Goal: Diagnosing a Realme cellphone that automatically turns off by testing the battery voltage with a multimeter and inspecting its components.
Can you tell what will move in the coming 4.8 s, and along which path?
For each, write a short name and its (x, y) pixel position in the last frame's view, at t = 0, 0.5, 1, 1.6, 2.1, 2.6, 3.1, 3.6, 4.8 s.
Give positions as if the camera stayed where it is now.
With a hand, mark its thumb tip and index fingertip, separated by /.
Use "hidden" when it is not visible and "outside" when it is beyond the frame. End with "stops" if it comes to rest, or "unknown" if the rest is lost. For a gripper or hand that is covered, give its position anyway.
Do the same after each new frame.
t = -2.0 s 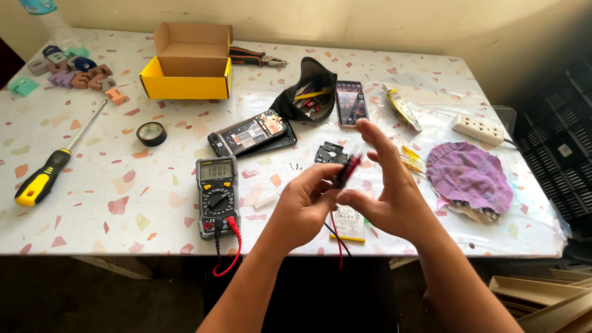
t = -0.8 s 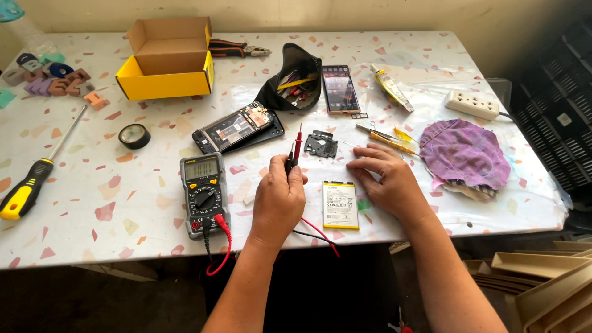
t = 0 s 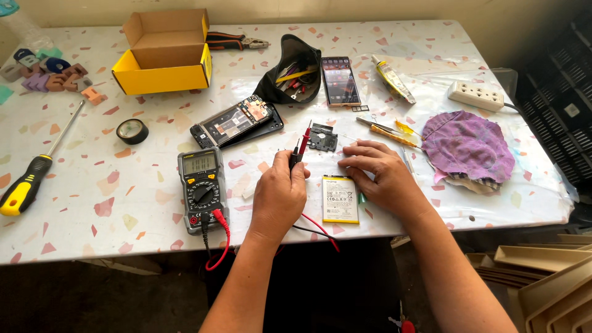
right hand: (349, 168)/(337, 162) (348, 167)/(338, 161) (340, 228)/(325, 178) (338, 218)/(330, 181) (335, 187)/(331, 157) (339, 170)/(333, 148) (320, 144)/(315, 135) (333, 143)/(321, 133) (334, 148)/(322, 128)

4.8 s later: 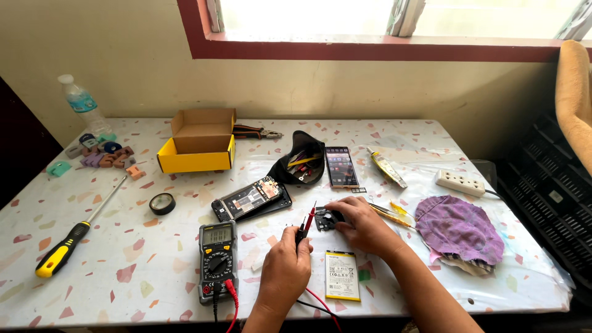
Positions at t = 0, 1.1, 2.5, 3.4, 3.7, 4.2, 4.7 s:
red and black multimeter probes: (305, 228) (296, 225) (331, 219) stops
opened phone with exposed internals: (247, 199) (247, 199) (247, 199) (260, 194) (262, 193) (266, 192) (265, 215)
left hand: (306, 241)/(303, 234) (300, 239)/(297, 229) (331, 236)/(310, 219) (272, 211)/(257, 187) (270, 213)/(258, 187) (274, 213)/(261, 181) (277, 196)/(268, 190)
right hand: (336, 226)/(326, 208) (336, 218)/(330, 202) (324, 220)/(327, 228) stops

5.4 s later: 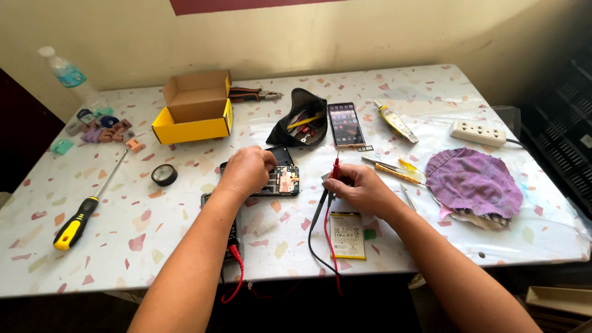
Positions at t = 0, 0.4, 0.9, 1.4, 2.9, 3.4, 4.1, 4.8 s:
red and black multimeter probes: (331, 181) (332, 182) (333, 180) (333, 181) (341, 177) stops
opened phone with exposed internals: (269, 180) (270, 176) (270, 149) (268, 167) (298, 188) (301, 245) (302, 237) (294, 248)
left hand: (270, 166)/(274, 168) (269, 157)/(275, 160) (260, 129)/(269, 124) (259, 149)/(267, 145) (312, 160)/(303, 162) (306, 240)/(283, 206) (303, 236)/(285, 211) (288, 206)/(282, 203)
right hand: (326, 182)/(327, 187) (327, 182)/(327, 185) (328, 182)/(328, 185) (329, 182)/(328, 185) (335, 174)/(332, 179) (339, 173)/(338, 178) (339, 174)/(338, 180) (338, 175)/(332, 178)

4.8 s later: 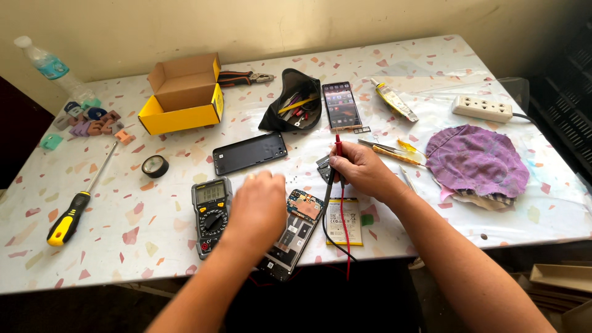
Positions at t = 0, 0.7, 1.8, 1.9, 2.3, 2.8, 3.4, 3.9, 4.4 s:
black phone back cover: (250, 153) (244, 144) (237, 145) stops
left hand: (281, 194)/(275, 191) (251, 153)/(253, 157) (280, 160)/(283, 170) (279, 160)/(282, 169) (288, 154)/(287, 159) (256, 142)/(261, 144) (264, 142)/(271, 144) (278, 158)/(277, 163) (271, 150)/(272, 146)

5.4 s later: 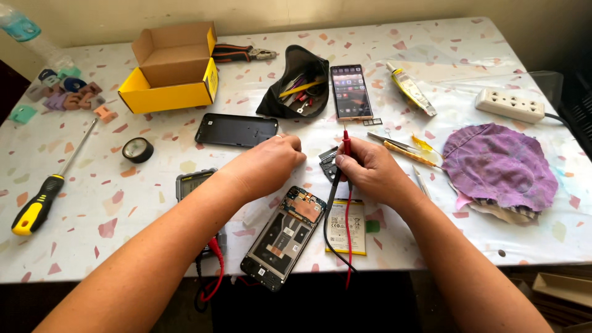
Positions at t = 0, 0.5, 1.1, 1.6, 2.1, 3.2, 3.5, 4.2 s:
left hand: (286, 163)/(293, 168) (275, 164)/(282, 167) (280, 174)/(281, 181) (278, 159)/(281, 160) (244, 122)/(254, 126) (285, 173)/(287, 175) (285, 167)/(286, 170) (286, 162)/(285, 167)

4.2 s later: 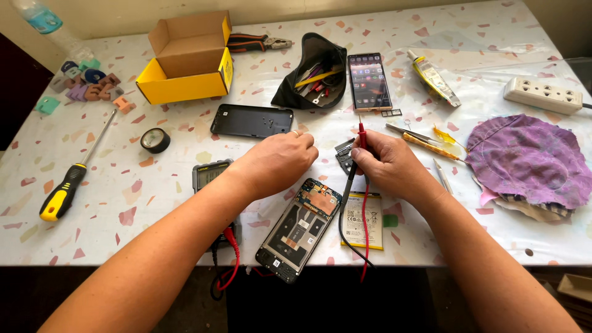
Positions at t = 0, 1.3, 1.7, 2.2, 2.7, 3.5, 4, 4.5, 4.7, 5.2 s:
red and black multimeter probes: (359, 148) (361, 149) (359, 149) (361, 149) (363, 147) (421, 244) (378, 298) (332, 287) stops
opened phone with exposed internals: (299, 230) (299, 230) (299, 230) (299, 230) (299, 230) (308, 220) (304, 213) stops
left hand: (302, 154)/(300, 158) (290, 163)/(290, 166) (290, 161)/(293, 168) (255, 119)/(250, 119) (267, 180)/(262, 182) (320, 268)/(298, 236) (360, 320)/(349, 280) (338, 306)/(346, 294) stops
right hand: (358, 151)/(350, 156) (358, 150)/(352, 155) (356, 153)/(353, 158) (357, 151)/(352, 157) (357, 150)/(357, 158) (411, 241)/(399, 245) (366, 301)/(358, 292) (352, 249)/(356, 225) (352, 247)/(356, 232) (363, 245)/(375, 243)

